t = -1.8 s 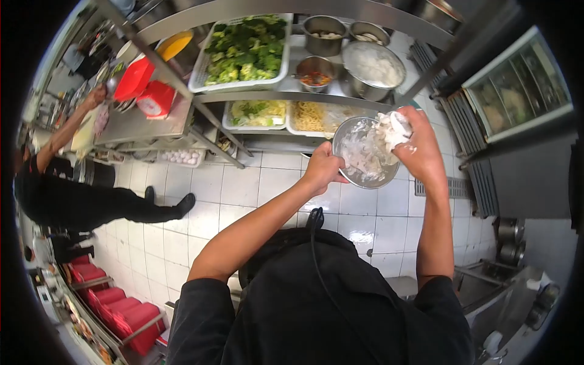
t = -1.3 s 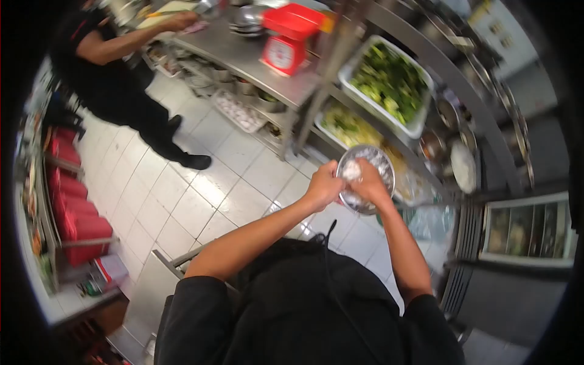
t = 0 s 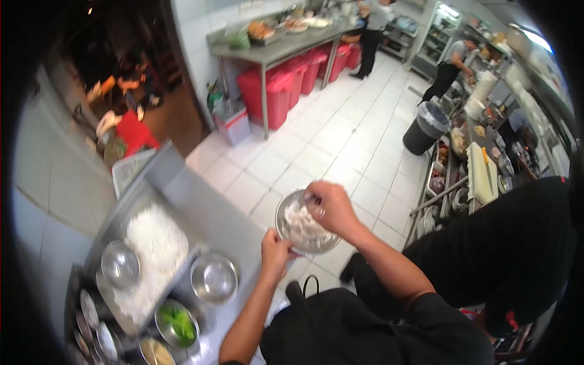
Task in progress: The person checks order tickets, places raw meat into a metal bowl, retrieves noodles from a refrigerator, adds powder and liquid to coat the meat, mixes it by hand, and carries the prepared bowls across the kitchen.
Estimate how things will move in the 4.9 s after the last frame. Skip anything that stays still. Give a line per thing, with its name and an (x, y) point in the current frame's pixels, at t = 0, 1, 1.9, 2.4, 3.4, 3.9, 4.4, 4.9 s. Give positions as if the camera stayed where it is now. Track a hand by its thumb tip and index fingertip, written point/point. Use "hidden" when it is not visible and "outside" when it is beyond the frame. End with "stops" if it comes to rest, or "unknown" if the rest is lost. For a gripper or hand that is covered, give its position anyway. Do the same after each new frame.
metal bowl of floured meat: (308, 222) (358, 112) (446, 96) (473, 106) (492, 134) stops
left hand: (294, 241)/(288, 236) (351, 124)/(347, 122) (436, 93)/(435, 93) (465, 103)/(466, 103) (488, 130)/(488, 132) (528, 135)/(531, 139) (539, 142)/(538, 146) (538, 141)/(538, 145)
right hand: (311, 200)/(311, 196) (401, 96)/(403, 96) (396, 237)/(396, 236) (433, 207)/(432, 208) (412, 155)/(411, 154) (410, 180)/(408, 180) (396, 182)/(396, 179) (398, 182)/(399, 181)

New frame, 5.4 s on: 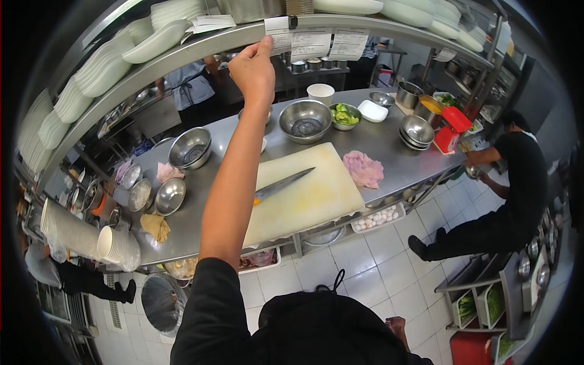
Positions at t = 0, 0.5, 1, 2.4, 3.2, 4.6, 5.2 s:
empty steel mixing bowl: (417, 129) (417, 129) (417, 129) (417, 129) (421, 131) (381, 257) (422, 322)
left hand: (267, 39)/(266, 43) (261, 41)/(261, 45) (266, 138)/(272, 138) (398, 148)/(392, 151) (410, 123)/(409, 124) (358, 249)/(355, 250) (411, 319)/(409, 316)
right hand: (387, 319)/(388, 319) (361, 357)/(362, 358) (392, 346)/(392, 348) (402, 320)/(400, 324) (425, 189)/(425, 192) (403, 360)/(403, 361) outside

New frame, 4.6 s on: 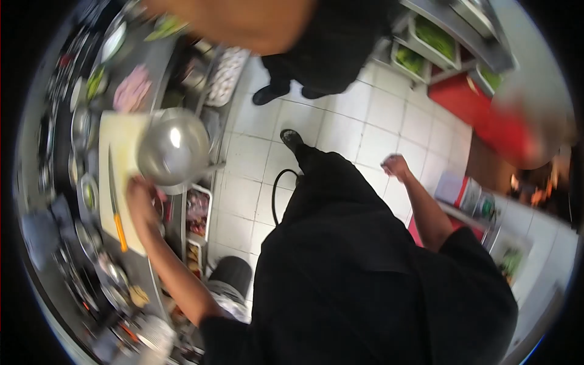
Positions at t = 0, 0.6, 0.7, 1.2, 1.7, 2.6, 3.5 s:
empty steel mixing bowl: (173, 149) (352, 118) (357, 97) (293, 21) outside outside hidden
left hand: (148, 176)/(149, 177) (334, 127)/(330, 125) (342, 108)/(335, 105) (288, 43)/(275, 43) outside outside unknown
right hand: (383, 167)/(383, 167) (424, 158)/(424, 162) (433, 149)/(434, 150) (400, 16)/(400, 17) outside unknown

